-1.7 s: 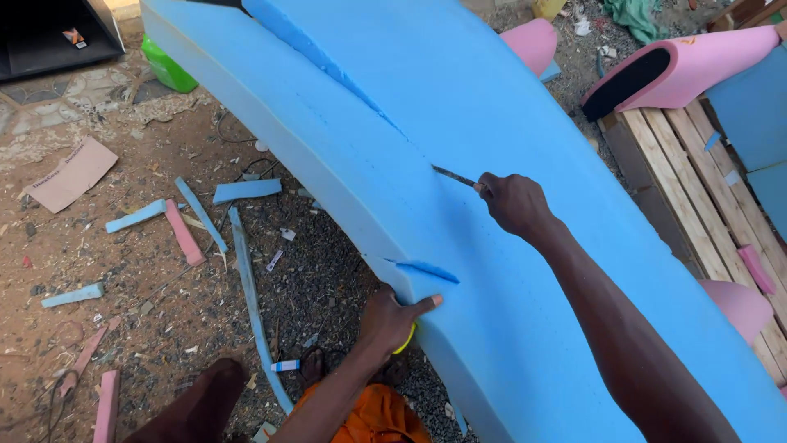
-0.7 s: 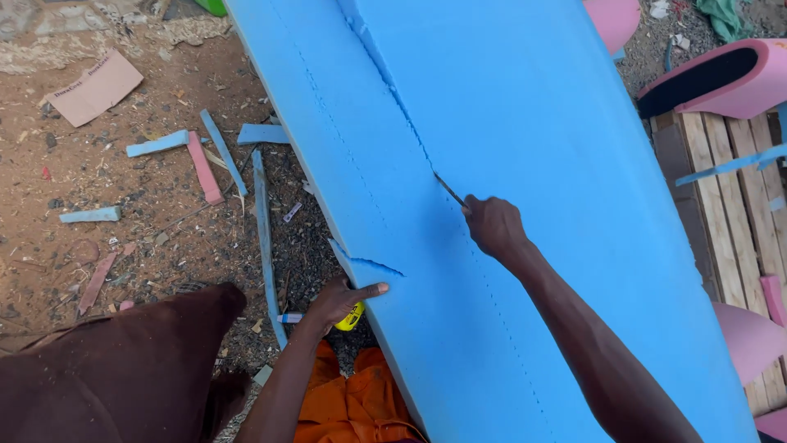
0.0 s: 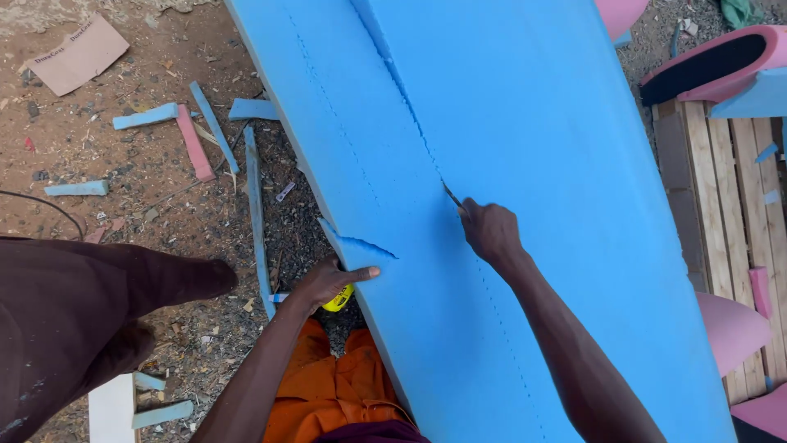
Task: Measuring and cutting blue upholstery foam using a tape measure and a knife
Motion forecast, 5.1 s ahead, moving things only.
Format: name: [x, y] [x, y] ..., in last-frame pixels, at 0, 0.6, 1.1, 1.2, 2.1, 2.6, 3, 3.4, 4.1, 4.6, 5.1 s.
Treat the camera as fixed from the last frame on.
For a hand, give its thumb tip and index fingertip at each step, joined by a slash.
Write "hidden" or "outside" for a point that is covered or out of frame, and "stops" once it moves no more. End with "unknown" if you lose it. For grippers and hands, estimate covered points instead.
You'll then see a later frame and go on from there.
long thin knife blade: [455, 199] [452, 220] [460, 241] [485, 283] [490, 312] [508, 345] [505, 345] [530, 391] [493, 346] [511, 380] [527, 399]
yellow tape measure: [338, 298] [330, 306] [327, 301] [330, 307] [324, 310] [316, 309] [314, 305] [321, 318] outside outside [393, 438]
long blue foam strip: [387, 215] [382, 229] [384, 234] [389, 248] [399, 281] [402, 303] [406, 308] [423, 336] [441, 407] [471, 435] [470, 409]
left hand: [357, 284]/[346, 269] [368, 282]/[353, 269] [361, 277]/[346, 267] [360, 283]/[344, 275] [354, 279]/[328, 280] [320, 292]/[323, 264] [328, 281]/[327, 266] [334, 278]/[337, 285] outside/[389, 425] outside/[390, 417] [419, 425]/[384, 389]
right hand: [467, 218]/[470, 216] [460, 228]/[462, 229] [471, 255]/[472, 254] [503, 302]/[504, 299] [499, 322]/[508, 326] [523, 361]/[525, 359] [519, 361]/[520, 360] [552, 420]/[552, 421] [502, 360]/[503, 354] [520, 391]/[520, 386] [534, 412]/[534, 401]

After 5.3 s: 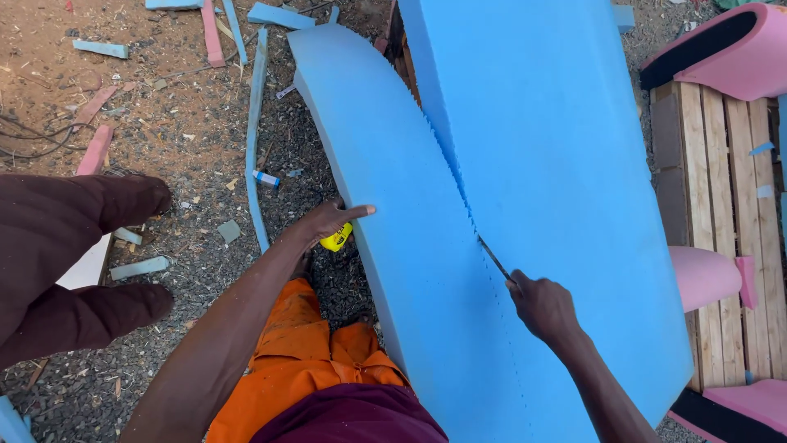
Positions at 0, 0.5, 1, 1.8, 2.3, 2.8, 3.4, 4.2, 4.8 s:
long thin knife blade: [497, 262] [505, 292] [517, 328] [505, 332] [526, 372] [522, 365] [515, 338] [503, 333] [521, 399]
yellow tape measure: [336, 236] [332, 238] [330, 242] [319, 247] [312, 309] [352, 411] outside outside outside
long blue foam strip: [418, 234] [415, 240] [417, 249] [413, 273] [424, 285] [424, 285] [442, 323] [440, 334] [435, 335]
left hand: [365, 210]/[343, 207] [368, 214]/[337, 205] [364, 218]/[336, 210] [340, 223]/[334, 227] [340, 274]/[347, 271] [391, 406]/[390, 400] [436, 439]/[410, 413] outside/[401, 406] [426, 436]/[396, 401]
right hand: [507, 283]/[510, 280] [519, 315]/[529, 320] [535, 356]/[547, 361] [519, 351]/[520, 351] [542, 404]/[546, 409] [542, 398]/[538, 400] [531, 358]/[536, 357] [505, 347]/[510, 343] [528, 413]/[529, 401]

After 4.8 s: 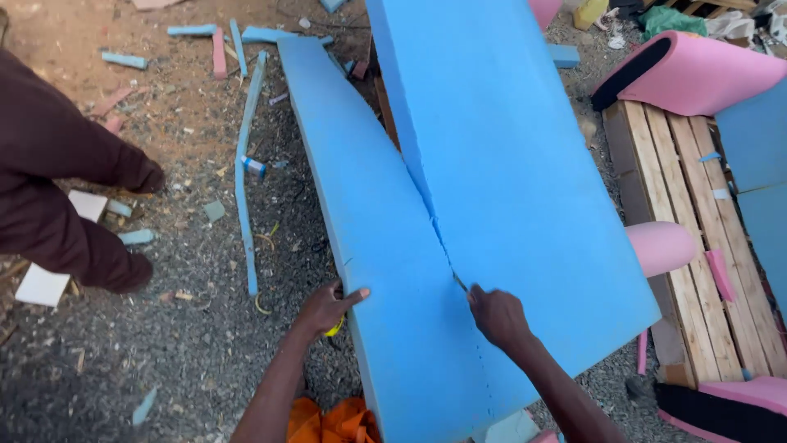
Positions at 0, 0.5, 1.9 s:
long thin knife blade: [462, 285] [475, 320] [515, 396]
long blue foam strip: [381, 228] [383, 243] [387, 262]
right hand: [467, 294]/[471, 291] [490, 331]/[493, 329] [521, 409]/[531, 415]

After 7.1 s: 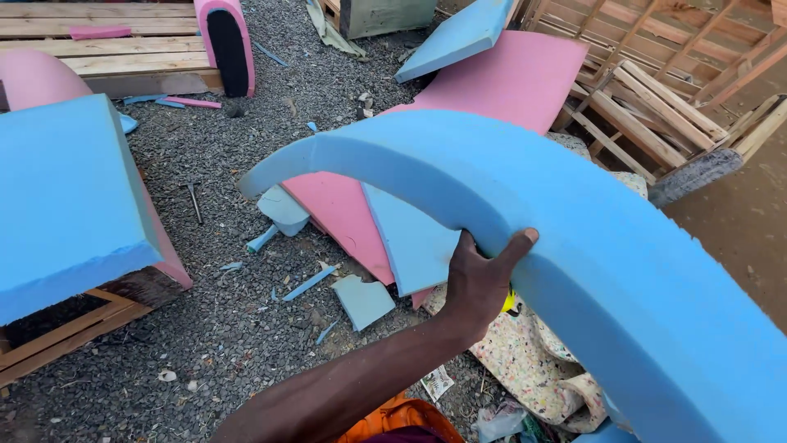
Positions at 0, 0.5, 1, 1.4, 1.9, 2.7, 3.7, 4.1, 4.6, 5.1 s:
long thin knife blade: hidden hidden hidden [215, 316] outside outside [15, 183] [64, 336] [5, 334] outside
yellow tape measure: [507, 300] [389, 284] outside outside outside outside outside outside outside outside
long blue foam strip: [553, 215] [452, 224] [404, 232] [404, 160] stops
left hand: [541, 229]/[503, 229] [433, 248]/[405, 266] [216, 410]/[227, 436] outside outside outside outside outside outside outside

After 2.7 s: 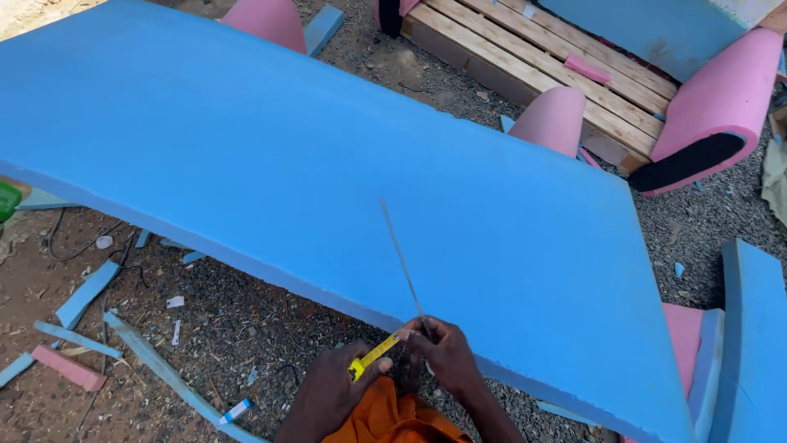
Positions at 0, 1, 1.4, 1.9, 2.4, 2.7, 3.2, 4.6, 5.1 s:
long thin knife blade: [403, 268] [714, 402] outside outside [446, 264] [346, 214] [227, 115] outside outside
yellow tape measure: [357, 369] [192, 231] [313, 207] [294, 200] [163, 164] [36, 129] outside outside outside
left hand: [385, 359]/[371, 362] [208, 238]/[212, 242] [321, 211]/[318, 218] [302, 204]/[299, 210] [168, 165]/[171, 170] [42, 131]/[51, 132] outside outside outside
right hand: [404, 334]/[404, 339] [670, 392]/[656, 397] outside outside [409, 293]/[398, 290] [326, 231]/[334, 233] [207, 148]/[215, 154] outside outside

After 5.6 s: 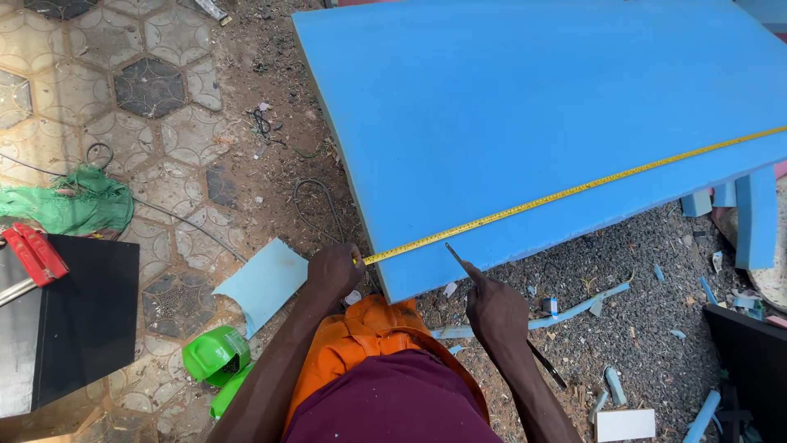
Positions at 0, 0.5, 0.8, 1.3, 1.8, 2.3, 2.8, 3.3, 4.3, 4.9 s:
long thin knife blade: [480, 278] [501, 269] [516, 263] [530, 254] [532, 252] [530, 252] [528, 253] [575, 317] [514, 324] [538, 285]
yellow tape measure: [357, 262] [353, 264] [352, 264] [350, 263] [350, 262] [351, 263] [351, 263] [351, 258] [343, 234] [268, 302]
left hand: [359, 264]/[357, 266] [359, 263]/[358, 264] [358, 260]/[357, 262] [357, 258]/[355, 260] [357, 258]/[354, 260] [357, 258]/[355, 260] [358, 258]/[355, 259] [358, 255]/[357, 256] [357, 234]/[357, 242] [283, 294]/[278, 309]
right hand: [475, 290]/[462, 268] [499, 274]/[489, 253] [512, 270]/[503, 250] [527, 259]/[518, 240] [530, 255]/[519, 238] [529, 254]/[518, 238] [525, 256]/[513, 239] [552, 304]/[535, 290] [528, 345]/[521, 322] [546, 303]/[543, 282]

